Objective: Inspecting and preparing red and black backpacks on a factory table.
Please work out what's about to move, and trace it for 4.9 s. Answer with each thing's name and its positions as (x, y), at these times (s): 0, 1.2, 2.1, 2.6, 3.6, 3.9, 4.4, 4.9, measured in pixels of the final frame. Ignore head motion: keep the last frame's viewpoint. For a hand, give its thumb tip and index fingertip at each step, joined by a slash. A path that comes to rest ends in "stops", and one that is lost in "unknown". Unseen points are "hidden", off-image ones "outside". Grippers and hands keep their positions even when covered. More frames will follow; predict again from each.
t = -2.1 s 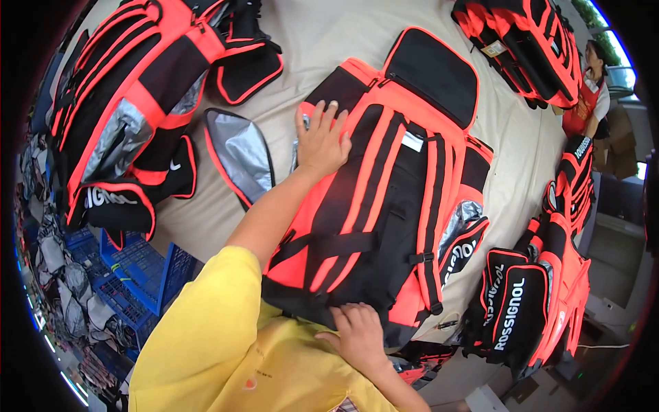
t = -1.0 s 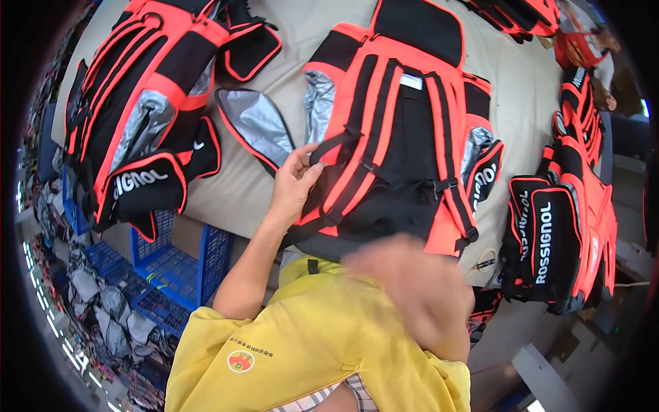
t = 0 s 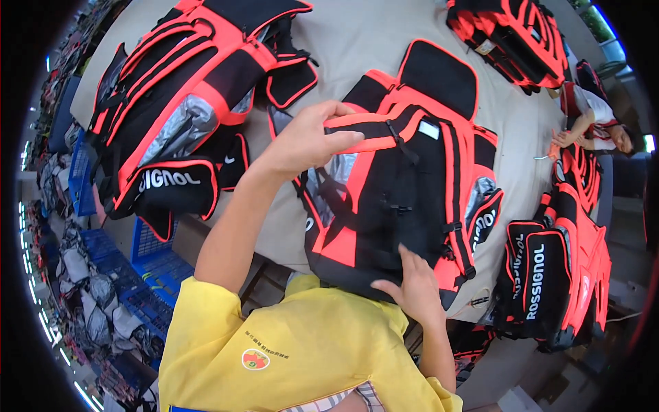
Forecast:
red and black Rossignol backpack: (402, 191) (407, 185) (410, 183) (408, 186) (428, 184) (414, 182) (419, 188) (435, 196)
left hand: (364, 144)/(359, 127) (344, 253)/(354, 234) (353, 210)/(350, 216) (326, 182)/(351, 193) (310, 115)/(307, 108) (338, 171)/(334, 159) (412, 257)/(432, 245) (396, 190)/(402, 195)
right hand: (382, 278)/(402, 247) (397, 256)/(420, 238) (367, 262)/(371, 254) (370, 263)/(373, 255) (384, 189)/(397, 173) (481, 237)/(473, 236) (412, 270)/(417, 257) (425, 256)/(442, 235)

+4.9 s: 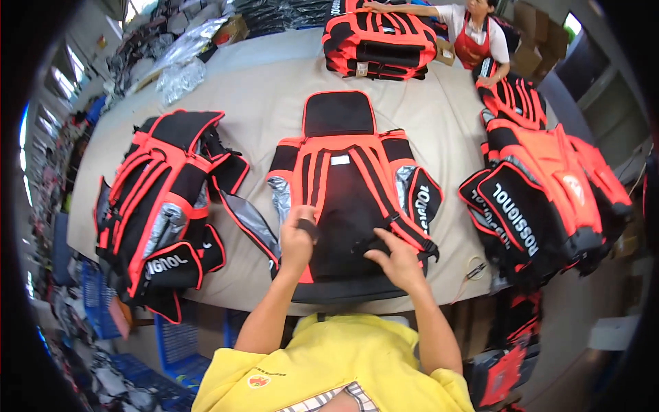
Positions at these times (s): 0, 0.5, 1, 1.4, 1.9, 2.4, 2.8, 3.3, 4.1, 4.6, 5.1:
red and black Rossignol backpack: (348, 204) (372, 217) (380, 233) (369, 233) (361, 236) (377, 235) (379, 236) (368, 239) (377, 229) (386, 235) (393, 231)
left hand: (307, 212)/(316, 214) (323, 283)/(325, 256) (382, 284)/(369, 279) (361, 290)/(370, 282) (214, 278)/(231, 265) (297, 262)/(330, 264) (382, 290)/(382, 290) (315, 318)/(319, 283) (337, 264)/(325, 242) (446, 300)/(441, 293) (340, 272)/(340, 262)
right hand: (368, 254)/(378, 232) (427, 280)/(435, 267) (450, 252)/(456, 236) (332, 203)/(334, 193) (452, 225)/(449, 222) (444, 293)/(450, 280) (381, 310)/(387, 282) (406, 306)/(413, 286) (439, 268)/(426, 270) (406, 315)/(406, 295) (431, 333)/(430, 320)

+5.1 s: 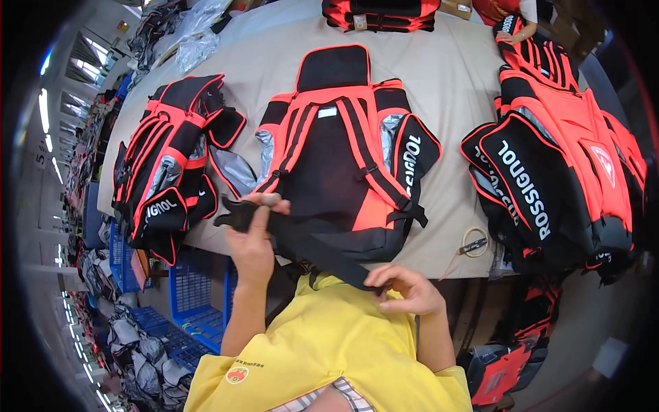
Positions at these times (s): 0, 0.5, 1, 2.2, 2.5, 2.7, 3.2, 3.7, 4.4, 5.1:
red and black Rossignol backpack: (332, 170) (331, 161) (332, 160) (323, 147) (329, 146) (337, 166) (337, 167) (337, 159) (339, 161) (334, 157)
left hand: (265, 209)/(265, 199) (249, 178)/(236, 167) (335, 184)/(328, 170) (345, 179)/(351, 172) (277, 138)/(293, 141) (281, 148)/(288, 150) (283, 150)/(290, 153) (283, 153)/(288, 155) (276, 154)/(277, 158) (382, 156)/(364, 129)
right hand: (379, 306)/(379, 289) (405, 209)/(409, 197) (391, 154)/(400, 148) (347, 178)/(342, 166) (430, 182)/(427, 183) (432, 230)/(430, 229) (383, 205)/(388, 200) (392, 269)/(395, 267) (445, 212)/(449, 201) (436, 218)/(440, 206)

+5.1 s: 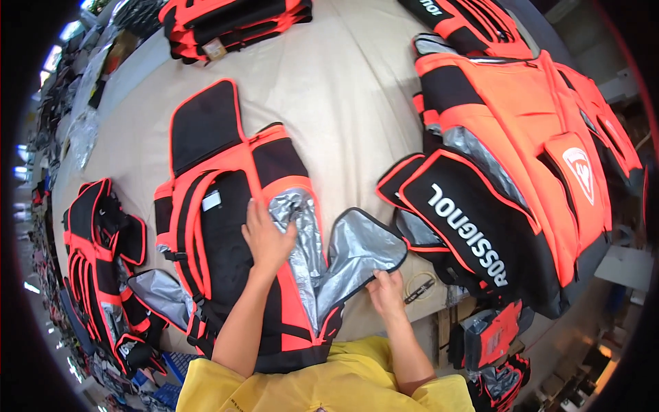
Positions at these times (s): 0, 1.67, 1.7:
left hand: (290, 225)/(258, 201) (303, 238)/(303, 225) (322, 243)/(319, 232)

